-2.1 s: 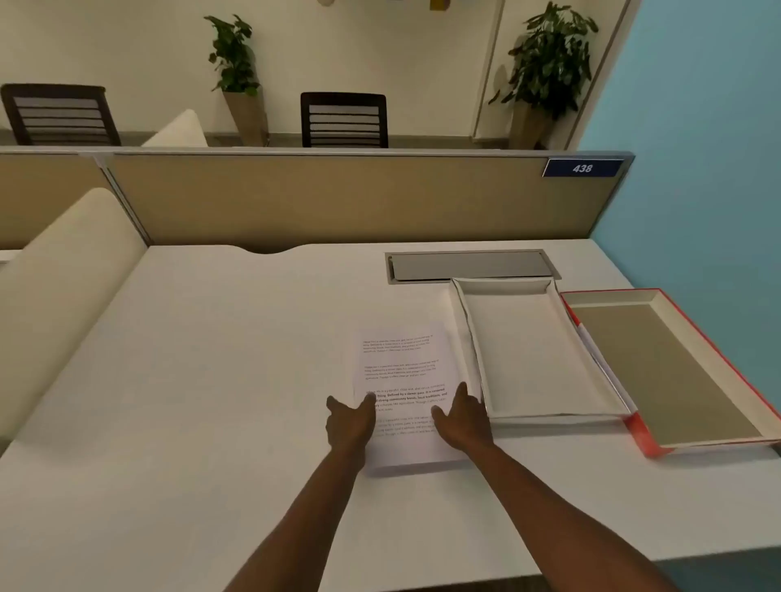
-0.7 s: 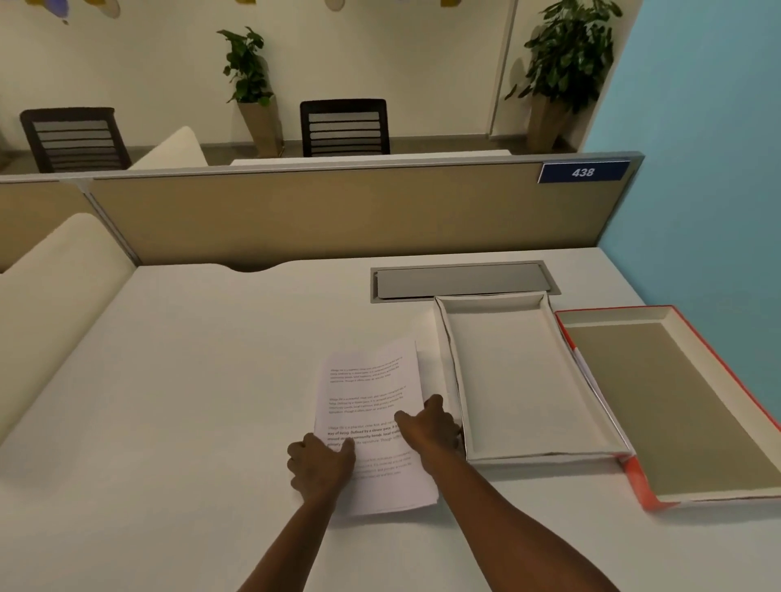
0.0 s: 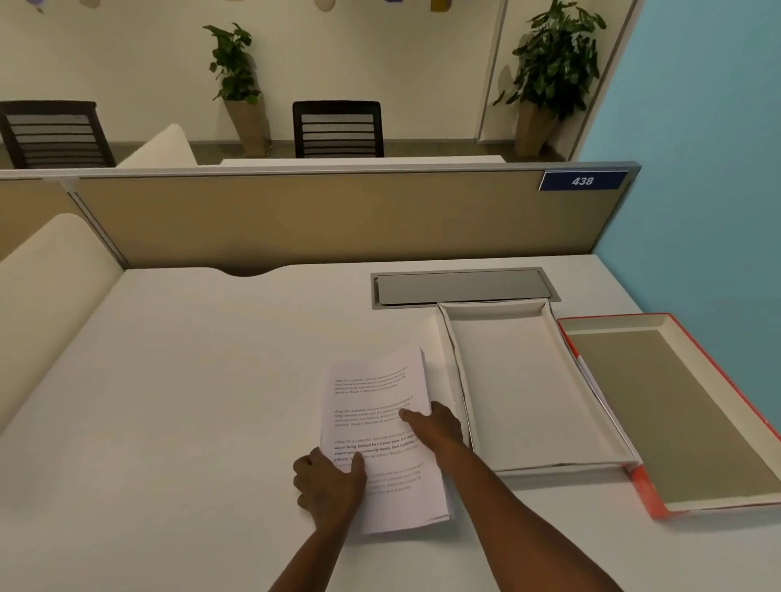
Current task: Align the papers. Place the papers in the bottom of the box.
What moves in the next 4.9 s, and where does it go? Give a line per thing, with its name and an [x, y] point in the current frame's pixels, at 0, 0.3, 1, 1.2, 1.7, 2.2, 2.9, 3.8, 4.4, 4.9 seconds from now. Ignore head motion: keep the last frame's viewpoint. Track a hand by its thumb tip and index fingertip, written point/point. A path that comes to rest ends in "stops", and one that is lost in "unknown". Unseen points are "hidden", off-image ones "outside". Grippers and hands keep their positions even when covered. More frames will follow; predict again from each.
stack of printed papers: [383, 437] [382, 434] [385, 415] [381, 408] [373, 401] [375, 406] [380, 407] [438, 388] [666, 396] [693, 395]
left hand: [359, 455]/[324, 458] [342, 416]/[316, 431] [335, 386]/[347, 382] [342, 386]/[336, 368] [337, 399]/[324, 369] [338, 418]/[316, 389] [340, 419]/[328, 394] [387, 377]/[390, 355] [589, 370]/[582, 370] [648, 378]/[628, 371]
right hand: [401, 408]/[418, 410] [403, 408]/[407, 398] [414, 397]/[413, 380] [416, 391]/[417, 373] [410, 408]/[418, 378] [421, 408]/[422, 381] [425, 414]/[431, 391] [496, 402]/[501, 380] [705, 371]/[700, 374] [725, 373]/[711, 372]

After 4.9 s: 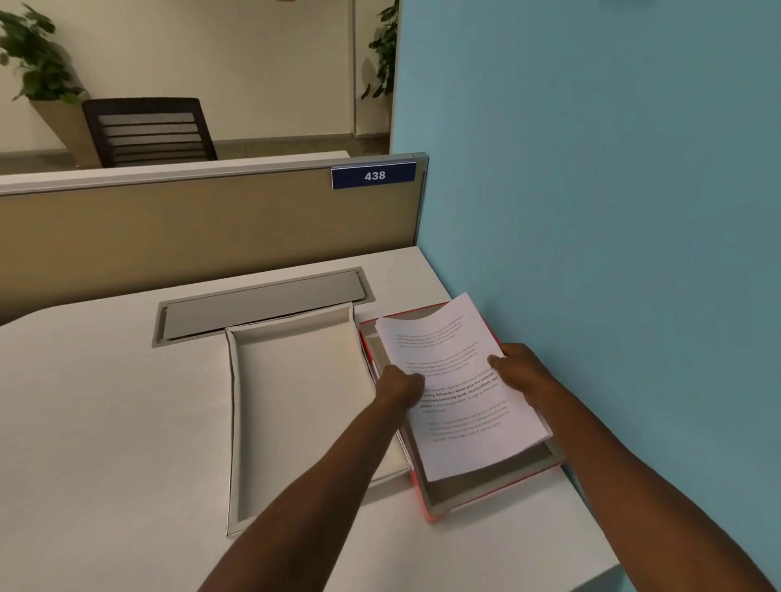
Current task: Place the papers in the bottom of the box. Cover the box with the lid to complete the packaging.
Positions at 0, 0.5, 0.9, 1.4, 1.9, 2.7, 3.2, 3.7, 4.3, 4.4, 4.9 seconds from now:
stack of printed papers: [456, 387] [453, 392] [451, 398] [434, 402] [434, 405] [435, 404] [436, 404] [441, 399] stops
shiny silver box lid with white inside: [311, 409] [311, 409] [311, 409] [311, 409] [311, 409] [311, 409] [311, 409] [311, 409] [285, 413] [284, 415] [262, 411]
left hand: [419, 378]/[410, 371] [444, 384]/[403, 372] [442, 394]/[406, 381] [430, 398]/[394, 384] [431, 400]/[395, 387] [434, 393]/[393, 388] [429, 395]/[394, 388] [286, 424]/[268, 412] [215, 481]/[206, 460] [214, 480]/[208, 461] [167, 462]/[182, 461]
right hand: [489, 356]/[485, 356] [484, 366]/[489, 364] [496, 372]/[495, 378] [484, 377]/[484, 380] [483, 378]/[482, 384] [484, 378]/[479, 385] [486, 378]/[483, 390] [370, 423]/[372, 402] [209, 447]/[242, 431] [196, 433]/[234, 422] [198, 419]/[205, 418]

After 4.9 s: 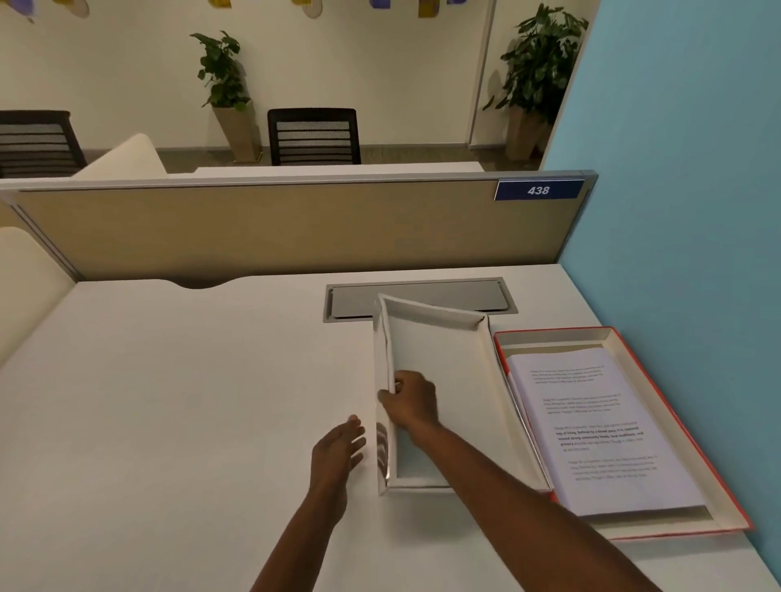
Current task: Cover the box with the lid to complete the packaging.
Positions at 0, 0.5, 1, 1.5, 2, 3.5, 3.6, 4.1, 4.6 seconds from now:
shiny silver box lid with white inside: [451, 397] [524, 380] [653, 401] [643, 424] [610, 426] [598, 427] [599, 428] [598, 430] [590, 430]
left hand: [356, 422]/[363, 424] [442, 380]/[447, 391] [547, 430]/[553, 403] [566, 441]/[567, 412] [548, 434]/[565, 409] [583, 439]/[537, 385] [583, 439]/[535, 386] [582, 439]/[534, 385] [582, 440]/[530, 394]
right hand: [386, 392]/[390, 392] [561, 354]/[547, 340] [769, 349]/[739, 365] [711, 393]/[723, 387] [680, 410]/[684, 399] [536, 383]/[525, 354] [541, 376]/[534, 345] [609, 356]/[626, 334] [661, 420]/[675, 419]

